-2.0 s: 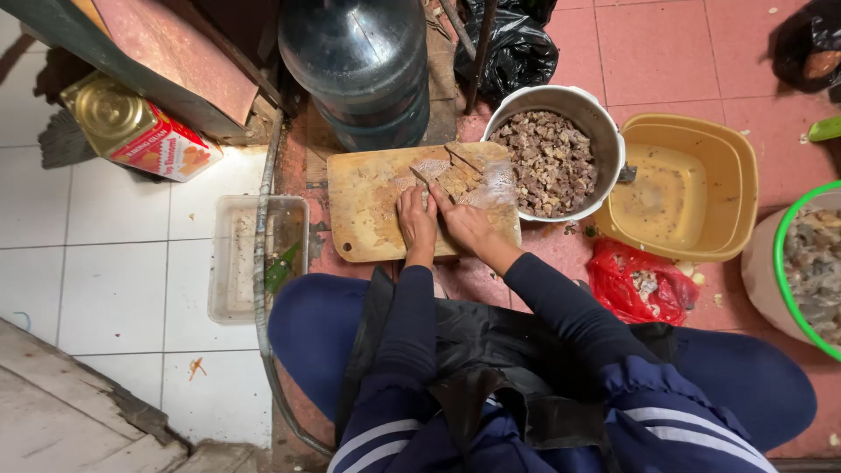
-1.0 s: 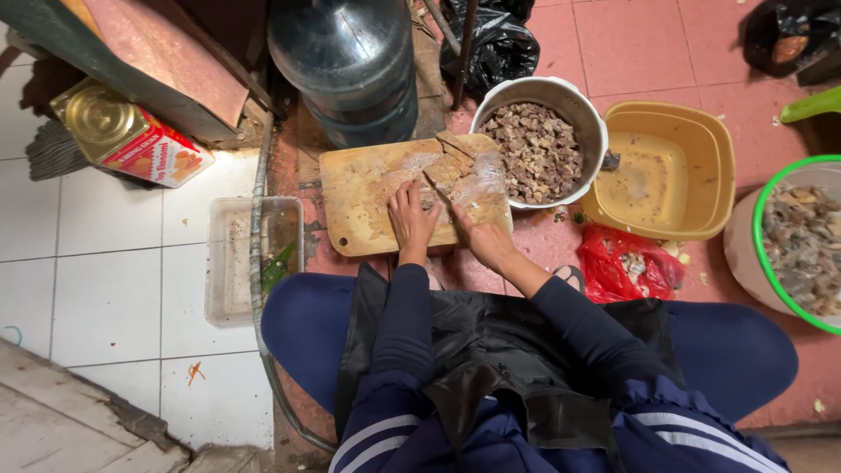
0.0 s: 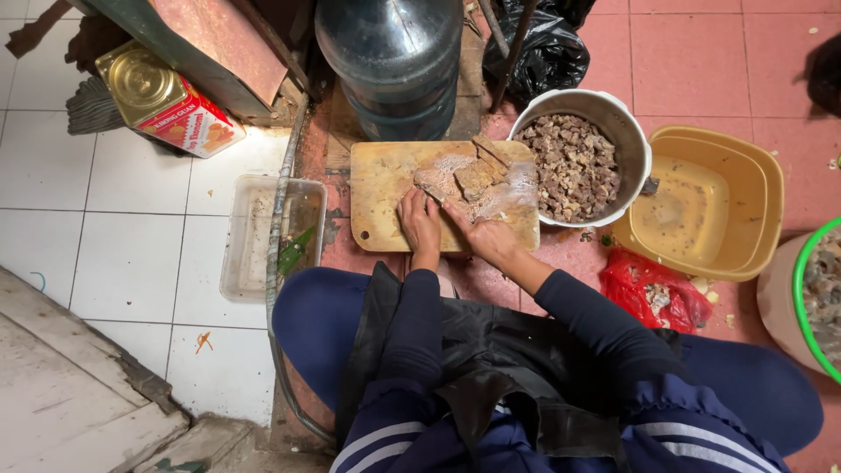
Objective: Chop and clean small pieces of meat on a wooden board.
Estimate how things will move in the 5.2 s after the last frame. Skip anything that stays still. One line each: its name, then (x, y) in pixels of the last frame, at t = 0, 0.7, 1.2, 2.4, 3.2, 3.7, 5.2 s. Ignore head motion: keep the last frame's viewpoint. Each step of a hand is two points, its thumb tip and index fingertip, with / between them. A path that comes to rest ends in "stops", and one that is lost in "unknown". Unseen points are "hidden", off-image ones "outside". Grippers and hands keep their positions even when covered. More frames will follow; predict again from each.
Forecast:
kitchen knife: (438, 198) (442, 201) (468, 199) (544, 183) (509, 178) (508, 179) (505, 186)
flat slab of cooked meat: (477, 177) (477, 177) (477, 177) (508, 172) (504, 167) (506, 173) (498, 176)
left hand: (431, 199)/(425, 191) (429, 199)/(425, 192) (416, 199)/(415, 190) (500, 195)/(490, 166) (500, 186)/(495, 172) (498, 184)/(495, 172) (489, 189)/(490, 175)
right hand: (476, 226)/(449, 202) (468, 234)/(449, 203) (492, 232)/(474, 201) (554, 219)/(548, 186) (530, 212)/(514, 181) (526, 211)/(512, 179) (530, 221)/(514, 192)

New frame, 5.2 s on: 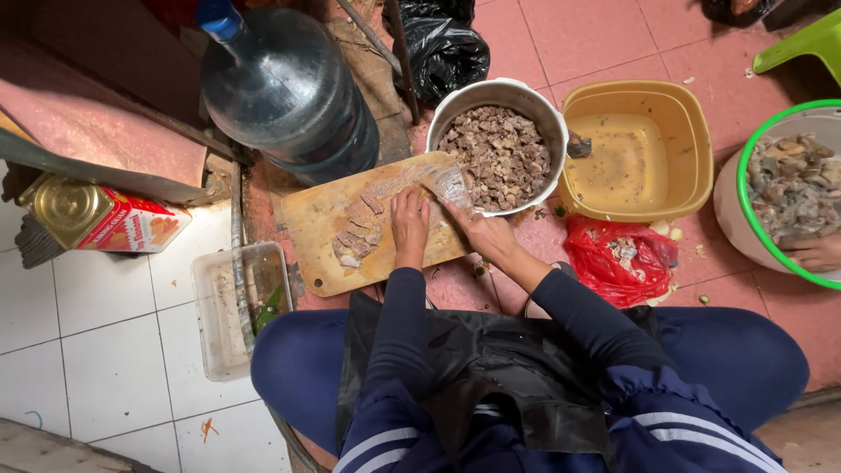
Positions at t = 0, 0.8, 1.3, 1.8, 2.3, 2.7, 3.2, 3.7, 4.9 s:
kitchen knife: (436, 197) (434, 199) (469, 189) (429, 205) (432, 211) (458, 190) (422, 209) (421, 210) (415, 215)
flat slab of cooked meat: (417, 194) (415, 193) (413, 199) (409, 202) (411, 201) (405, 203) (403, 206) (403, 206) (395, 213)
left hand: (426, 202)/(422, 189) (424, 199)/(420, 191) (426, 203)/(420, 194) (423, 206)/(416, 197) (421, 206)/(415, 198) (419, 206)/(415, 199) (416, 208)/(410, 203) (414, 209)/(410, 203) (405, 212)/(404, 206)
right hand: (471, 222)/(447, 200) (468, 230)/(445, 203) (487, 206)/(471, 174) (463, 231)/(439, 209) (461, 238)/(439, 212) (474, 217)/(458, 187) (460, 234)/(434, 211) (452, 238)/(428, 211) (448, 240)/(425, 217)

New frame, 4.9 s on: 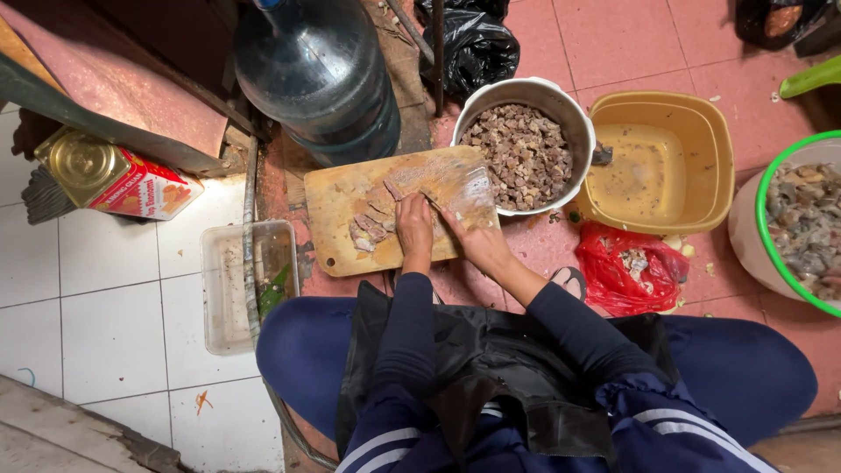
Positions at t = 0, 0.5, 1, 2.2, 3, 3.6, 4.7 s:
kitchen knife: (438, 206) (437, 204) (431, 213) (454, 194) (464, 188) (476, 177) (443, 206)
left hand: (426, 202)/(426, 195) (429, 201)/(427, 197) (401, 191)/(387, 191) (423, 204)/(426, 192) (419, 203)/(419, 201) (405, 211)/(397, 188) (413, 199)/(413, 196)
right hand: (468, 233)/(446, 209) (464, 236)/(445, 207) (451, 242)/(440, 220) (472, 226)/(459, 198) (474, 221)/(470, 193) (481, 207)/(476, 175) (461, 235)/(448, 208)

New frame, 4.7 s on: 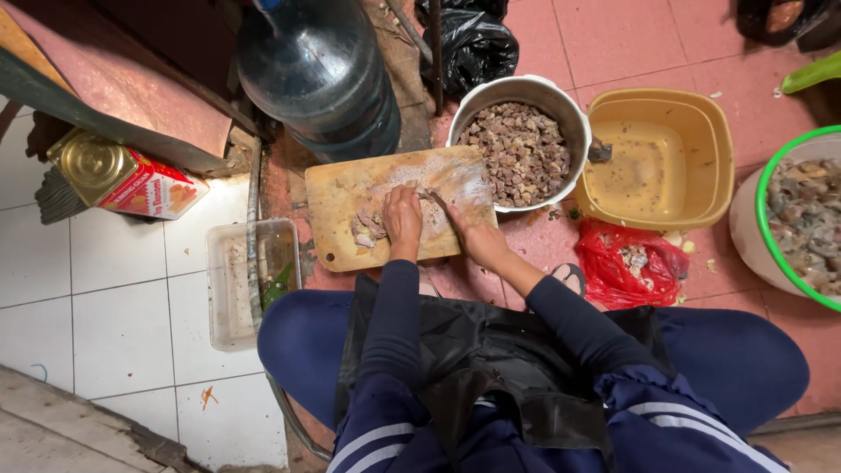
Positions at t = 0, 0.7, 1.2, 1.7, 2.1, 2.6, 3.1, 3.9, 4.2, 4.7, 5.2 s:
kitchen knife: (443, 204) (491, 167) (467, 180) (462, 190) (455, 198) (440, 181) (485, 179) (444, 192) (447, 189) (436, 203) (427, 195)
left hand: (414, 197)/(414, 194) (463, 193)/(461, 187) (453, 192)/(453, 184) (444, 191)/(446, 187) (440, 189)/(444, 188) (442, 190)/(442, 186) (440, 195)/(432, 184) (408, 205)/(405, 190) (405, 207)/(391, 196) (427, 208)/(421, 193) (427, 203)/(423, 193)
right hand: (461, 232)/(448, 206) (503, 200)/(499, 167) (487, 213)/(474, 185) (486, 220)/(468, 195) (484, 226)/(463, 201) (467, 212)/(448, 186) (496, 212)/(490, 181) (464, 224)/(454, 198) (467, 223)/(455, 197) (464, 226)/(444, 202) (458, 222)/(436, 198)

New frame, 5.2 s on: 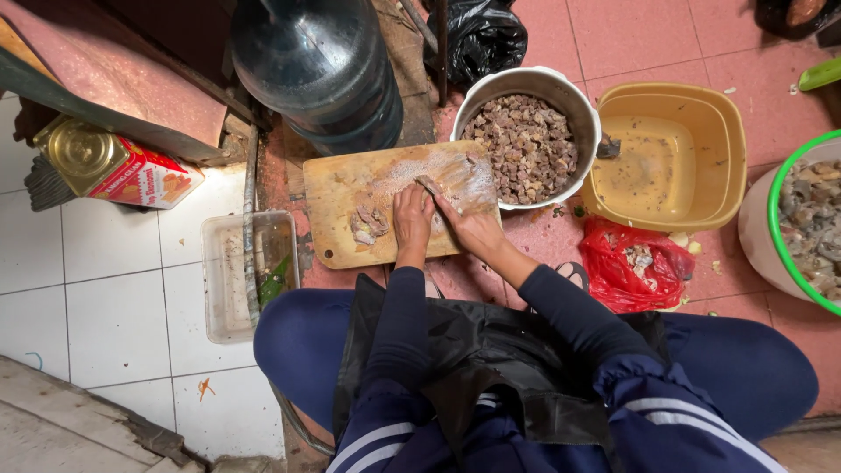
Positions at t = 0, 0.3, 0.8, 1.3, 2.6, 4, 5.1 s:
kitchen knife: (430, 191) (428, 188) (442, 192) (417, 187) (436, 212) (411, 217) (441, 203)
left hand: (429, 199)/(425, 188) (426, 198)/(424, 190) (428, 204)/(424, 195) (427, 203)/(423, 194) (424, 206)/(419, 202) (380, 210)/(357, 203) (429, 196)/(428, 193)
right hand: (462, 219)/(439, 195) (460, 219)/(437, 189) (471, 227)/(453, 203) (450, 217)/(425, 192) (468, 244)/(445, 216) (435, 248)/(420, 227) (468, 228)/(446, 203)

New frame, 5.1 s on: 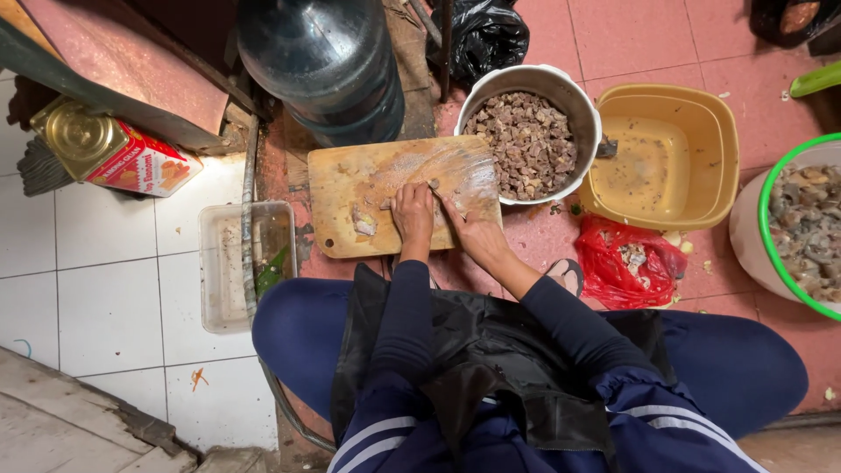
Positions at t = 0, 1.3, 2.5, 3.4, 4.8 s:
kitchen knife: (440, 196) (427, 200) (438, 197) (416, 189) (441, 192)
left hand: (429, 190)/(427, 186) (420, 200)/(417, 200) (425, 193)/(425, 188) (421, 198)/(420, 194) (411, 210)/(408, 203)
right hand: (467, 222)/(446, 196) (455, 230)/(435, 204) (468, 234)/(450, 205) (442, 223)/(424, 193) (461, 228)/(451, 197)

